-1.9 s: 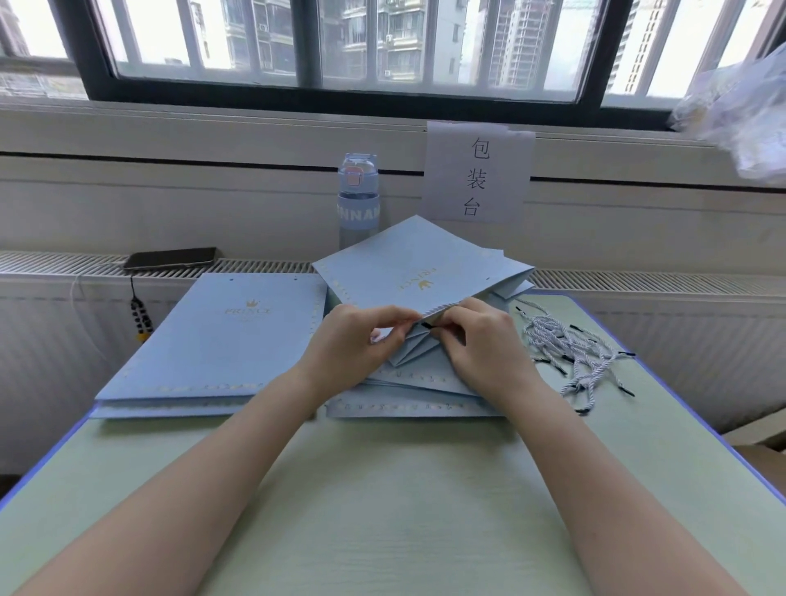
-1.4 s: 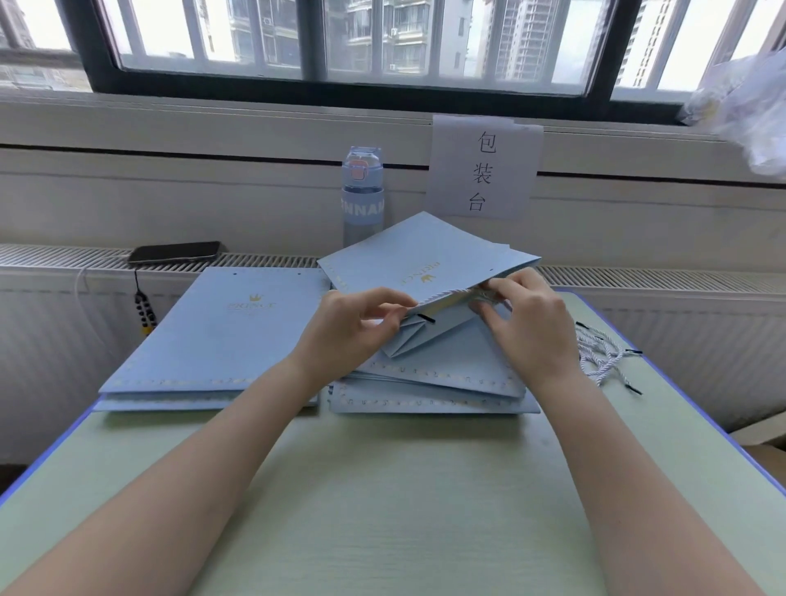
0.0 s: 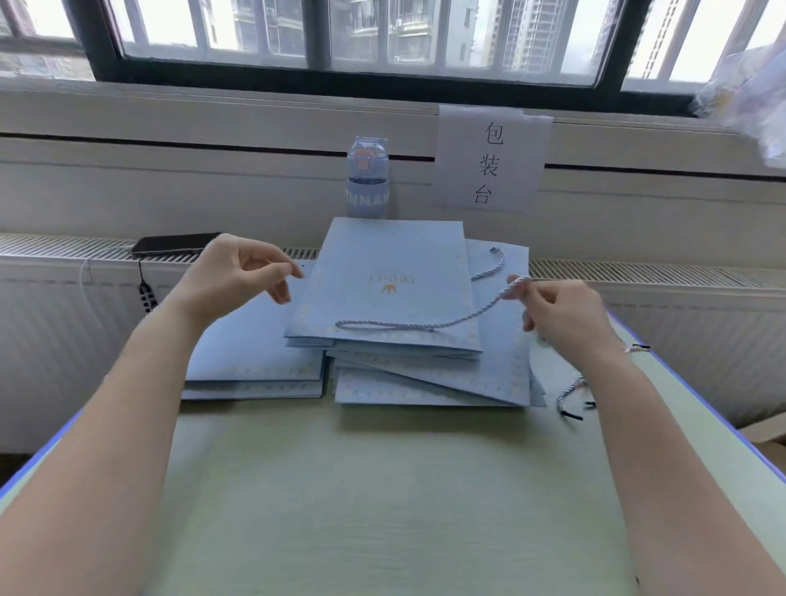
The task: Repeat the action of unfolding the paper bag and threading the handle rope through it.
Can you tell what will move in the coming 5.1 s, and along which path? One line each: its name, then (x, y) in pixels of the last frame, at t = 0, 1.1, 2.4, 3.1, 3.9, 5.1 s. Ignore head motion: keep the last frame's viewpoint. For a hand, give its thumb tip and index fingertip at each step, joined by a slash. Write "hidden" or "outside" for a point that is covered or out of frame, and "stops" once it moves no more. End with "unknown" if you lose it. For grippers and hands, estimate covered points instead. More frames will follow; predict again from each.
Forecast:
twisted handle rope with black tips: (436, 326) (420, 300) (396, 296) (411, 319) (426, 312) (432, 320)
left hand: (289, 271)/(300, 282) (363, 301)/(360, 291) (400, 328)/(398, 292) (420, 365)/(419, 336) (409, 318)/(414, 318) (425, 319)/(424, 322)
right hand: (511, 274)/(509, 311) (508, 290)/(482, 308) (426, 308)/(420, 304) (435, 340)/(429, 337) (444, 299)/(439, 320) (442, 292)/(433, 302)

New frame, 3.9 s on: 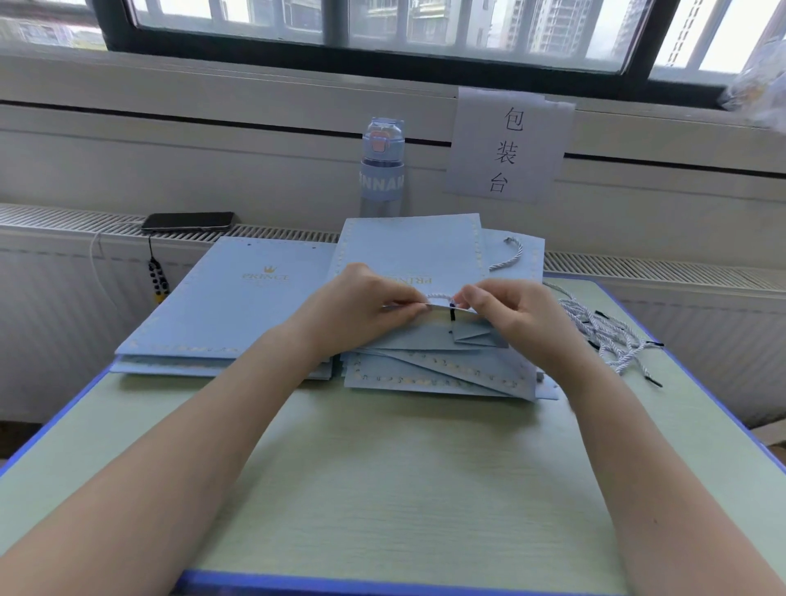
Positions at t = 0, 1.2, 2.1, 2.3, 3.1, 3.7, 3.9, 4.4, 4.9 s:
light blue paper bag: (411, 270) (401, 265) (433, 272) (432, 273) (456, 233) (547, 155) (474, 186) (458, 266) (465, 266)
twisted handle rope with black tips: (440, 299) (446, 307) (444, 272) (451, 265) (444, 223) (485, 227) (453, 261) (446, 339) (446, 339)
left hand: (423, 303)/(427, 304) (439, 305)/(438, 308) (422, 310)/(423, 313) (418, 306)/(420, 311) (407, 245)/(407, 240) (439, 273)/(425, 214) (439, 263)/(402, 193) (421, 330)/(417, 310) (435, 326)/(427, 304)
right hand: (459, 286)/(453, 308) (458, 279)/(447, 289) (483, 288)/(481, 281) (490, 280)/(497, 272) (477, 258)/(531, 197) (542, 251)/(531, 262) (538, 255)/(521, 221) (457, 309)/(453, 306) (584, 267)/(573, 264)

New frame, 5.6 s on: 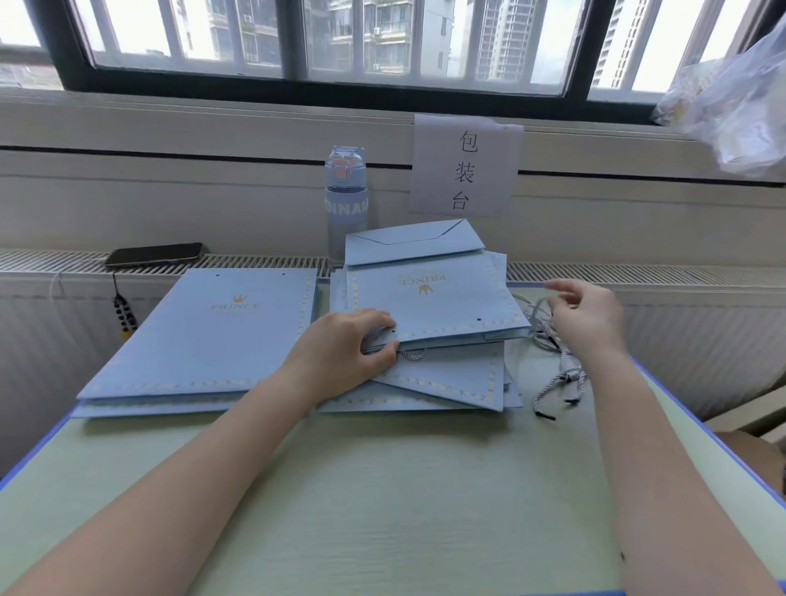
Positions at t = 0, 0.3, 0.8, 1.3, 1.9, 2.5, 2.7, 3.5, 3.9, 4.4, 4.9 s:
light blue paper bag: (426, 283) (426, 283) (433, 283) (435, 283) (430, 277) (418, 252) (419, 255) (430, 253) (430, 252) (420, 258) (397, 291)
twisted handle rope with black tips: (414, 356) (414, 356) hidden hidden hidden (470, 277) hidden hidden hidden (394, 330) hidden
twisted handle rope with black tips: (548, 307) (505, 285) (515, 307) (486, 298) (512, 305) (453, 228) (442, 242) (452, 244) (449, 245) (454, 251) (421, 307)
left hand: (398, 343)/(395, 326) (395, 346)/(398, 322) (403, 356)/(393, 317) (389, 351)/(390, 330) (390, 319)/(391, 327) (353, 271)/(355, 305) (367, 283)/(368, 315) (382, 298)/(382, 256) (376, 287)/(386, 269) (363, 273)/(365, 259) (331, 277)/(338, 293)
right hand: (558, 301)/(544, 289) (506, 271)/(500, 257) (430, 321)/(419, 317) (433, 319)/(406, 312) (423, 310)/(396, 303) (401, 295)/(401, 296) (402, 287)/(407, 329) (405, 301)/(396, 292) (413, 301)/(399, 298) (421, 287)/(413, 283) (461, 276)/(452, 269)

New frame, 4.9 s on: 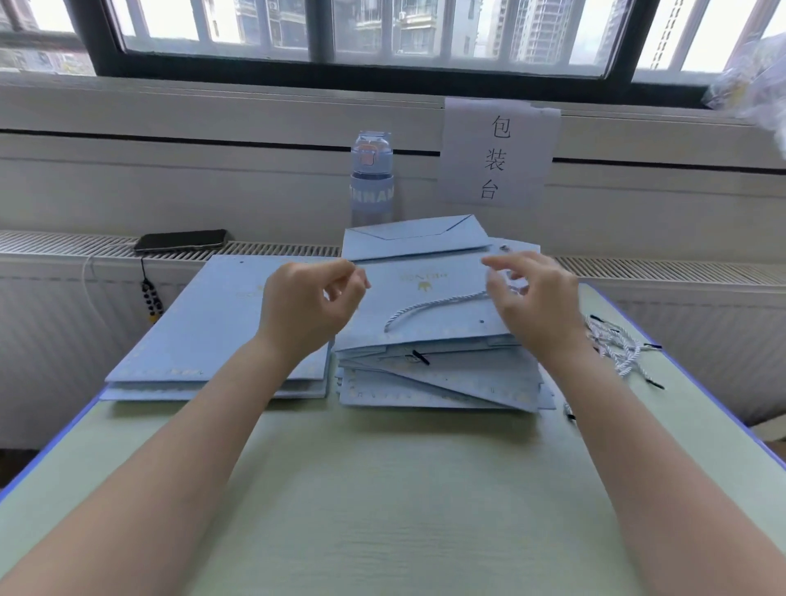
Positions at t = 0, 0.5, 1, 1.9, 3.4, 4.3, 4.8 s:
light blue paper bag: (424, 283) (426, 289) (413, 282) (405, 286) (395, 277) (390, 279) (414, 273)
twisted handle rope with black tips: (448, 300) (466, 318) (459, 305) (438, 302) (428, 293) (431, 314) (411, 276)
left hand: (356, 267)/(362, 284) (417, 355)/(415, 293) (369, 322)/(375, 321) (384, 301)/(377, 303) (414, 292)/(408, 294) (424, 300)/(424, 306) (394, 282)/(391, 287)
right hand: (492, 268)/(482, 261) (504, 303)/(495, 304) (549, 287)/(562, 315) (493, 292)/(494, 283) (447, 300)/(438, 302) (433, 301)/(435, 288) (466, 302)/(438, 293)

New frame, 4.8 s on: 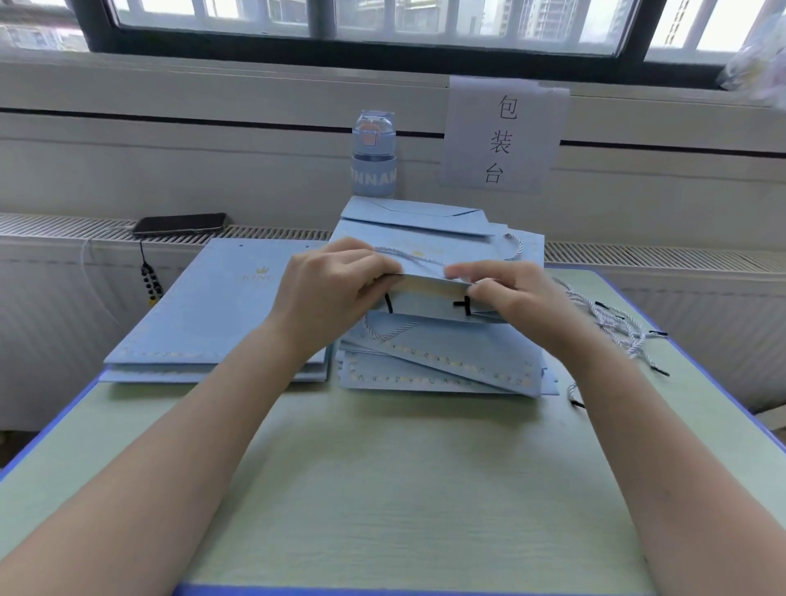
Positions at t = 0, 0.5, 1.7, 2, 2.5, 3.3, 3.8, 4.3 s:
light blue paper bag: (418, 254) (426, 256) (423, 268) (422, 268) (418, 264) (431, 247) (515, 170) (425, 195)
twisted handle rope with black tips: (383, 337) (391, 343) (391, 343) (391, 343) (391, 343) (427, 329) (534, 281) (438, 175)
twisted handle rope with black tips: (414, 258) (466, 252) (455, 261) (426, 348) (426, 348) (411, 267) hidden hidden
left hand: (396, 264)/(394, 269) (397, 281)/(401, 271) (392, 294)/(393, 300) (373, 289)/(385, 269) (375, 287)/(373, 292) (321, 255)/(322, 240) (373, 218)/(361, 213) (318, 209)/(339, 209)
right hand: (470, 286)/(441, 276) (505, 247)/(496, 233) (480, 254)/(468, 263) (529, 282)/(481, 275) (504, 312)/(479, 293) (516, 260)/(510, 243) (651, 154)/(633, 149) (516, 230)/(493, 226)

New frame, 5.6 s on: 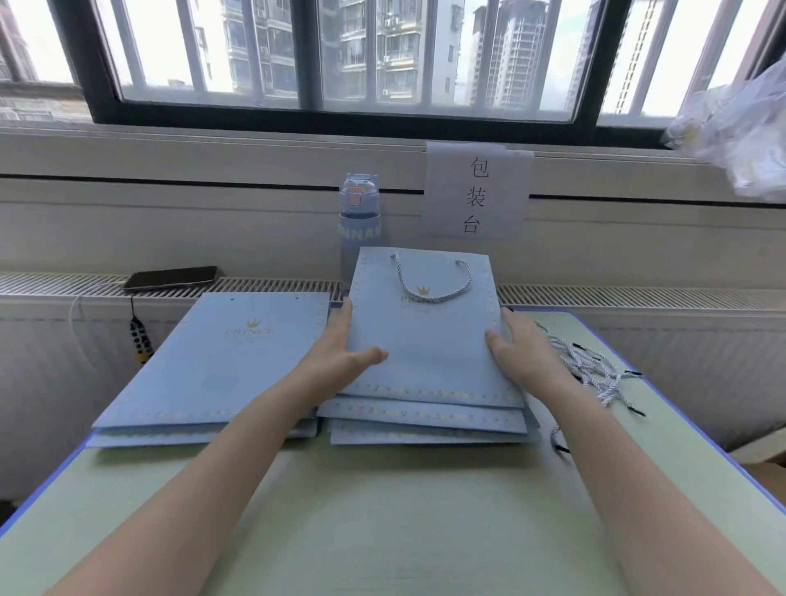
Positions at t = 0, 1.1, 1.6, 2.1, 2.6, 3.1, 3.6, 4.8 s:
light blue paper bag: (426, 326) (429, 336) (422, 341) (434, 356) (434, 356) (434, 356) (434, 356) hidden
stack of light blue paper bags without handles: (219, 362) (219, 362) (219, 362) (219, 362) (231, 372) (208, 333) (408, 236) (216, 300)
stack of light blue paper bags with handles: (430, 420) (441, 420) (432, 425) (426, 430) (426, 430) (426, 430) (426, 430) (207, 440)
left hand: (388, 346)/(352, 294) (421, 432)/(389, 333) (386, 332)/(362, 316) (293, 338)/(263, 322) (218, 383)/(156, 354) (147, 304)/(126, 316) (311, 262)/(317, 273) (149, 309)/(183, 330)
right hand: (490, 328)/(488, 314) (485, 332)/(483, 326) (474, 336)/(496, 323) (471, 340)/(496, 323) (458, 341)/(482, 325) (454, 342)/(474, 323) (522, 271)/(496, 275) (291, 345)/(321, 327)

